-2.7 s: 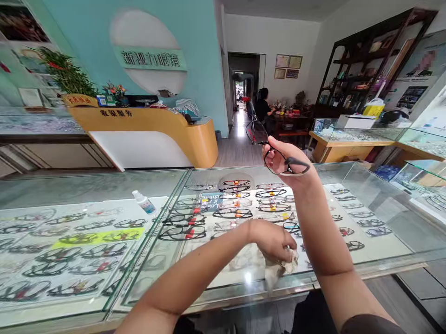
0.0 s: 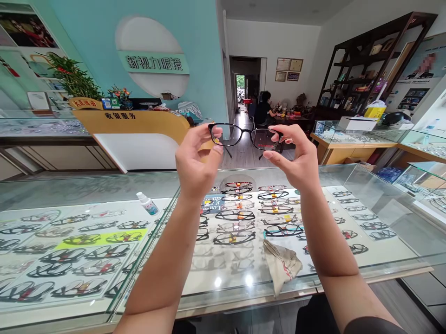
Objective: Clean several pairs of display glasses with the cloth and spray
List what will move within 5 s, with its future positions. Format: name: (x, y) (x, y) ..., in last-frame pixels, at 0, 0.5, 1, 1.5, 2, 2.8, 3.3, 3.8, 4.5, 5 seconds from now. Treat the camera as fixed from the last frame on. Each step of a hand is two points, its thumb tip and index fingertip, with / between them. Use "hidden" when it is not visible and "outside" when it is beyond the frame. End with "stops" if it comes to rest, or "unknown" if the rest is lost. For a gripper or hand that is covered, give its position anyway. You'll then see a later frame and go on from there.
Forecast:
left hand: (225, 142)/(218, 127) (242, 153)/(219, 125) (238, 145)/(217, 124) (235, 145)/(208, 127) (235, 145)/(205, 126) (235, 149)/(209, 124) (242, 155)/(209, 129) (237, 150)/(210, 127) (236, 145)/(221, 133) (241, 150)/(207, 123)
right hand: (263, 152)/(266, 130) (266, 150)/(267, 128) (264, 144)/(269, 124) (262, 145)/(267, 126) (261, 147)/(267, 122) (262, 148)/(275, 118) (257, 149)/(266, 124) (261, 148)/(275, 118) (256, 149)/(271, 126) (254, 153)/(269, 125)

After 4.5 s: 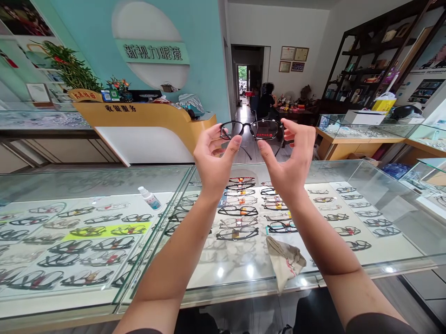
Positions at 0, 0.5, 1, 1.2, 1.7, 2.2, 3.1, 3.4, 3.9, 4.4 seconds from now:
black-framed glasses with yellow tag: (249, 130) (244, 130) (239, 133) (240, 133) (241, 136) (242, 136) (250, 145) (251, 145) (248, 146) (254, 137)
left hand: (240, 139)/(224, 126) (246, 145)/(209, 114) (236, 152)/(202, 116) (236, 154)/(206, 117) (236, 153)/(211, 117) (240, 151)/(218, 118) (256, 160)/(242, 122) (254, 158)/(241, 123) (252, 158)/(240, 121) (258, 149)/(257, 152)
right hand: (262, 144)/(279, 118) (259, 148)/(276, 117) (280, 143)/(274, 129) (280, 141)/(275, 132) (278, 141)/(274, 134) (280, 141)/(276, 136) (258, 148)/(255, 150) (256, 150)/(255, 153) (252, 150)/(250, 153) (261, 143)/(257, 145)

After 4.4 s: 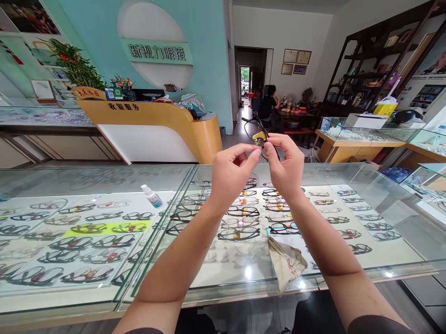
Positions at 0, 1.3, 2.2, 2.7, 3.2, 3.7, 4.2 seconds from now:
black-framed glasses with yellow tag: (259, 137) (209, 187) (203, 191) stops
dark-framed glasses with white and yellow tag: hidden hidden (214, 183) (212, 182) (229, 162) (252, 187) (259, 191)
left hand: (262, 150)/(261, 152) (202, 189)/(203, 186) (206, 185)/(206, 181) (209, 184)/(206, 181) (231, 165)/(228, 167) (253, 194)/(247, 192) (261, 200)/(254, 197)
right hand: (266, 144)/(262, 145) (275, 184)/(279, 192) (273, 193)/(270, 195) (271, 193)/(270, 197) (272, 193)/(272, 197) (264, 199)/(264, 201) (261, 198)/(263, 201)

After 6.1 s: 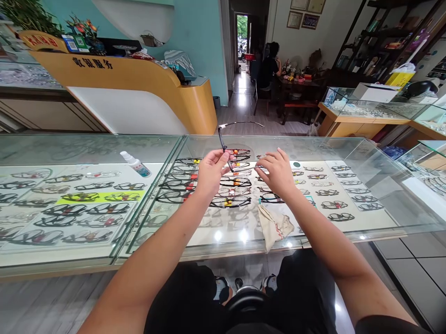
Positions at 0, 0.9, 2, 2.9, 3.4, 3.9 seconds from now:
dark-framed glasses with white and yellow tag: (229, 150) (254, 160) (269, 149) (246, 167) (243, 169) (254, 158)
small spray bottle: (136, 164) (136, 164) (146, 140) (225, 171) (228, 171) (235, 177)
left hand: (231, 153)/(227, 154) (242, 164)/(244, 159) (169, 138)/(158, 133) (229, 158)/(230, 179) (230, 158)/(230, 179) (246, 173)/(234, 187)
right hand: (256, 168)/(255, 169) (248, 174)/(247, 167) (260, 162)/(257, 152) (245, 182)/(235, 178) (244, 183)/(234, 181) (255, 167)/(244, 164)

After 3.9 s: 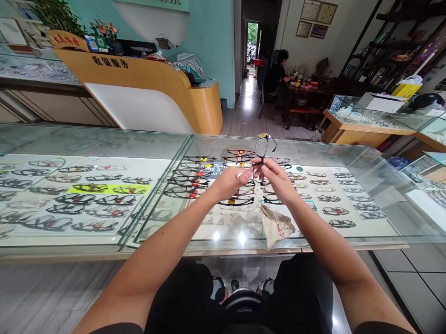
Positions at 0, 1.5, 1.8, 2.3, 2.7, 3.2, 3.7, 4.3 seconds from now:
dark-framed glasses with white and yellow tag: (261, 159) (271, 153) (276, 148) (283, 145) (278, 146) (280, 146) (281, 146) (254, 165)
beige cleaning cloth with red print: (277, 225) (277, 225) (277, 225) (277, 225) (276, 224) (270, 222) (256, 208) (243, 163)
small spray bottle: (242, 175) hidden hidden (144, 161) stops
right hand: (261, 167)/(251, 164) (270, 160)/(260, 156) (275, 156)/(264, 151) (282, 150)/(270, 147) (277, 152)/(266, 150) (279, 153)/(268, 150) (280, 152)/(269, 150) (257, 174)/(247, 177)

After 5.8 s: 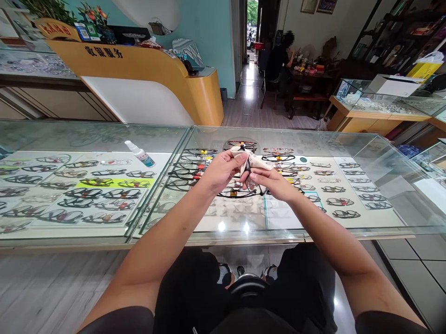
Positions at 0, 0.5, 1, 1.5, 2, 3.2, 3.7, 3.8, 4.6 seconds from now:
dark-framed glasses with white and yellow tag: (247, 165) (252, 163) (251, 163) (250, 163) (251, 163) (258, 162) (257, 161) (254, 165) (262, 157)
beige cleaning cloth with red print: (249, 160) (251, 154) (249, 155) (250, 156) (250, 156) (259, 154) (260, 154) (258, 158) (255, 149)
left hand: (250, 154)/(248, 161) (254, 162)/(250, 155) (246, 151)/(247, 156) (256, 161)/(250, 157) (247, 152)/(249, 158) (260, 145)/(253, 158) (260, 154)/(253, 154) (253, 146)/(249, 156) (246, 140)/(251, 148)
right hand: (249, 175)/(241, 183) (256, 164)/(246, 177) (256, 165)/(246, 178) (253, 168)/(244, 180) (253, 168)/(243, 177) (259, 165)/(247, 171) (254, 169)/(248, 174) (252, 172)/(246, 175) (267, 156)/(257, 163)

